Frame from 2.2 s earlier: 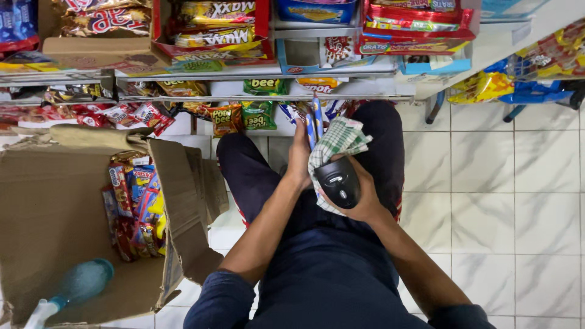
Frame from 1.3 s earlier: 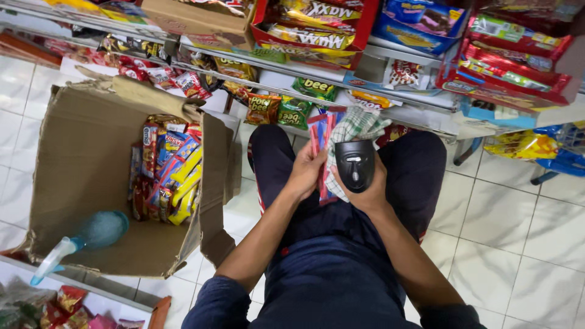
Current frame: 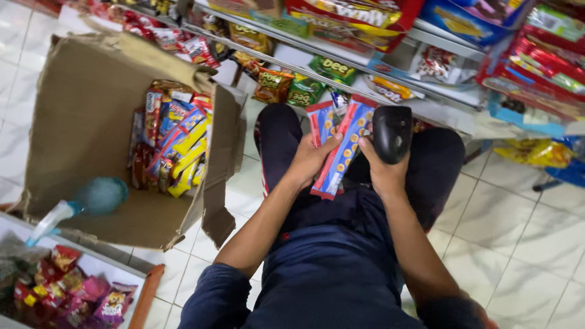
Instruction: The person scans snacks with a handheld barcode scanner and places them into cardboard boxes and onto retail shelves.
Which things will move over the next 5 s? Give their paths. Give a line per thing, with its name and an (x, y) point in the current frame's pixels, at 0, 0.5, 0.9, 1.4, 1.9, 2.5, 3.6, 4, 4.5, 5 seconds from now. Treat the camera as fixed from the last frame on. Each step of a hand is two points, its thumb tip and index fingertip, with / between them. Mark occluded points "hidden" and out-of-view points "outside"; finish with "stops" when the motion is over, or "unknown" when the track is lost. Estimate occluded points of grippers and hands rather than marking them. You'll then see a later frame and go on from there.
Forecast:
black handheld barcode scanner: (391, 133) (424, 134) (444, 143) (432, 160) (421, 161) (421, 137) (421, 143) (416, 120) (470, 111) (550, 137)
green and white checked cloth: (340, 123) (343, 171) (371, 170) (381, 171) (377, 172) (366, 161) (349, 165) (342, 165) (377, 143) (422, 117)
blue and red Tango Emoji snack pack: (345, 148) (372, 125) (394, 109) (386, 107) (379, 111) (338, 114) (339, 109) (346, 91) (398, 55) (528, 52)
blue and red Tango Emoji snack pack: (324, 133) (343, 139) (372, 148) (385, 147) (379, 146) (350, 135) (340, 138) (343, 130) (356, 88) (415, 91)
left hand: (340, 136)/(343, 134) (361, 136)/(359, 125) (385, 133)/(381, 124) (387, 124)/(382, 118) (382, 125)/(378, 121) (347, 124)/(340, 113) (355, 129)/(347, 118) (364, 119)/(357, 99) (381, 67)/(374, 43) (443, 71)/(443, 57)
right hand: (361, 141)/(375, 125) (392, 140)/(402, 127) (411, 149)/(421, 140) (410, 168)/(410, 161) (398, 170)/(400, 162) (390, 144)/(399, 139) (391, 154)/(399, 142) (379, 134)/(395, 121) (419, 107)/(453, 83) (490, 117)/(534, 102)

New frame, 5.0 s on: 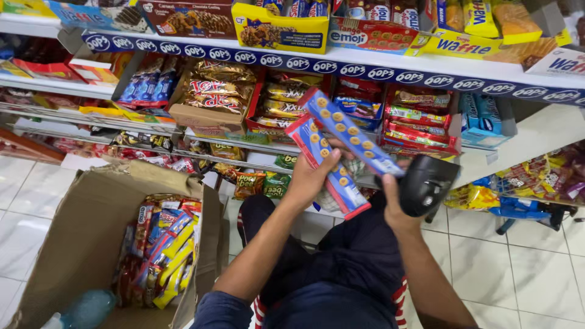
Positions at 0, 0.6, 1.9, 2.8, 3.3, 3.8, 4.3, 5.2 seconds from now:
black handheld barcode scanner: (427, 185) (423, 124) (420, 112) (489, 147) (389, 80) (375, 71) (372, 72) (287, 184)
green and white checked cloth: (338, 183) (282, 146) (362, 123) (308, 105) (294, 116) (285, 122) (282, 123) (258, 217)
blue and red Tango Emoji snack pack: (352, 135) (456, 60) outside outside outside outside outside hidden
blue and red Tango Emoji snack pack: (327, 166) (357, 119) (335, 123) (435, 66) (372, 21) (363, 10) (363, 10) hidden
left hand: (339, 152)/(340, 144) (364, 135)/(370, 67) (357, 110)/(353, 78) (369, 96)/(364, 40) (359, 96)/(358, 55) (361, 96)/(357, 53) (357, 96)/(353, 63) (245, 223)/(229, 206)
right hand: (387, 177)/(408, 164) (441, 114)/(453, 94) (401, 130)/(433, 86) (446, 100)/(470, 90) (383, 92)/(403, 54) (377, 99)/(389, 52) (373, 98)/(391, 47) (272, 203)/(275, 192)

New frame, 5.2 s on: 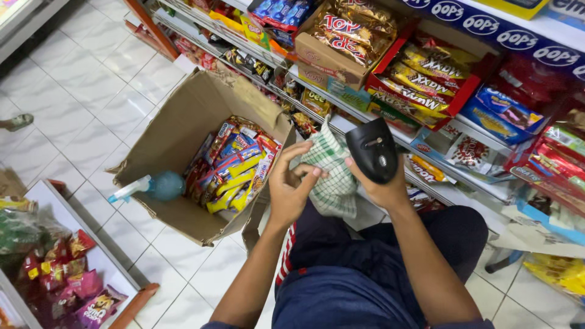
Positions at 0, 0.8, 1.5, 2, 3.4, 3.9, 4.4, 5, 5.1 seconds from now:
black handheld barcode scanner: (372, 150) (379, 161) (436, 201) (402, 207) (411, 243) (387, 189) (408, 169) (393, 179) (390, 180)
green and white checked cloth: (331, 171) (318, 177) (355, 209) (355, 215) (312, 173) (332, 205) (343, 204) (344, 214) (345, 216)
left hand: (317, 172)/(308, 149) (294, 161)/(319, 156) (339, 208)/(353, 179) (347, 183)/(367, 191) (270, 132)/(277, 126) (342, 172)/(353, 174) (348, 185)/(347, 194) (337, 202)/(357, 185) (337, 202)/(359, 185)
right hand: (348, 163)/(355, 153) (358, 169)/(373, 158) (406, 197)/(418, 198) (383, 212)/(390, 207) (390, 254)/(387, 233) (365, 206)/(377, 183) (376, 181)/(388, 173) (368, 190)/(373, 173) (367, 195)/(375, 176)

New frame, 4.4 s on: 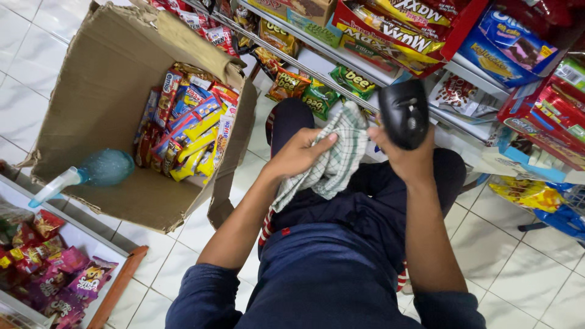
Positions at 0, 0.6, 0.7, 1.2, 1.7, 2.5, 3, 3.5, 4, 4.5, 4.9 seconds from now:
black handheld barcode scanner: (404, 113) (387, 126) (383, 127) (484, 136) (498, 141) (432, 128) (370, 105) (363, 106) (189, 106) (178, 122) (176, 120)
green and white checked cloth: (331, 157) (332, 168) (334, 170) (384, 130) (354, 126) (328, 126) (280, 118) (271, 80) (229, 129) (221, 114) (221, 114)
left hand: (336, 138)/(336, 148) (325, 159)/(346, 137) (326, 159)/(349, 137) (308, 129)/(311, 118) (301, 110)/(305, 84) (298, 141)/(300, 113) (232, 81)/(199, 41) (198, 68)/(181, 41) (182, 121)/(166, 106) (201, 137)/(201, 133) (206, 136)/(202, 126)
right hand: (368, 132)/(381, 120) (359, 142)/(364, 122) (358, 147)/(366, 125) (434, 134)/(466, 121) (442, 148)/(475, 125) (396, 135)/(418, 117) (349, 126)/(358, 105) (339, 125)/(358, 96) (201, 112)/(192, 95) (187, 119)/(184, 115) (188, 116)/(181, 113)

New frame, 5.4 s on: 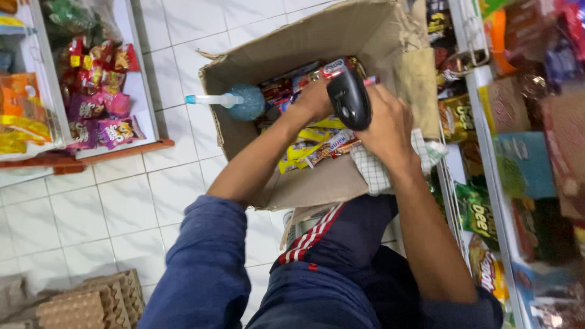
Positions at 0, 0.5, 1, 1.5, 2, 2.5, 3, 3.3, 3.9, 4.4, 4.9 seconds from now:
black handheld barcode scanner: (349, 99) (417, 142) (480, 232) (494, 269) (486, 287) (459, 281) (463, 280) (485, 275) (453, 272) (459, 275) (526, 320)
blue and red Tango Emoji snack pack: hidden (361, 152) (444, 222) (444, 204) (419, 205) (417, 203) (420, 191) (431, 203) (414, 191) (414, 198) (489, 315)
blue and red Tango Emoji snack pack: hidden (366, 106) (438, 237) (448, 234) (442, 216) (440, 216) (446, 213) (466, 231) (449, 215) (448, 211) outside
left hand: (339, 108)/(339, 93) (366, 121)/(359, 101) (427, 227)/(437, 194) (435, 211)/(432, 188) (427, 212)/(424, 194) (425, 209)/(422, 196) (422, 185)/(431, 170) (431, 198)/(440, 174) (407, 185)/(426, 170) (423, 199)/(426, 173) (475, 316)/(496, 326)
right hand: (354, 112)/(359, 92) (380, 158)/(407, 138) (436, 224)/(455, 217) (454, 257)/(482, 251) (452, 281)/(461, 275) (427, 281)/(434, 276) (433, 274)/(441, 266) (447, 260)/(466, 249) (425, 269)/(429, 263) (430, 269)/(437, 263) (489, 314)/(517, 298)

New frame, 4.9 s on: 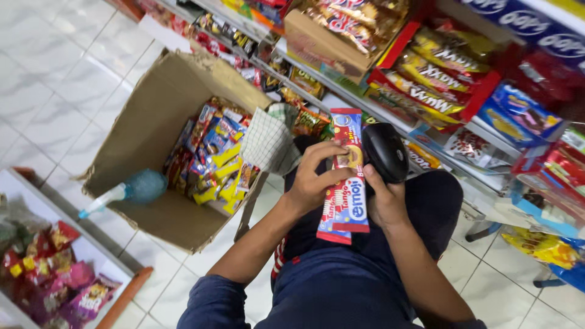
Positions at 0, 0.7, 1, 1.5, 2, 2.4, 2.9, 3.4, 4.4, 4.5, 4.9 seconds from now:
black handheld barcode scanner: (386, 152) (560, 155) outside outside outside outside outside outside (254, 131) (226, 136) (179, 137)
blue and red Tango Emoji snack pack: (348, 170) (507, 142) outside outside outside outside outside outside hidden hidden hidden
blue and red Tango Emoji snack pack: (335, 196) (522, 184) outside hidden outside hidden hidden hidden hidden hidden hidden
left hand: (348, 179)/(350, 171) (447, 194)/(477, 199) (514, 182)/(570, 206) outside outside outside outside outside (241, 157)/(238, 148) (220, 162)/(217, 155) (194, 162)/(191, 158)
right hand: (365, 170)/(371, 145) (498, 162)/(522, 135) (566, 163)/outside outside outside outside outside outside (263, 148)/(251, 123) (238, 151)/(220, 127) (194, 146)/(172, 131)

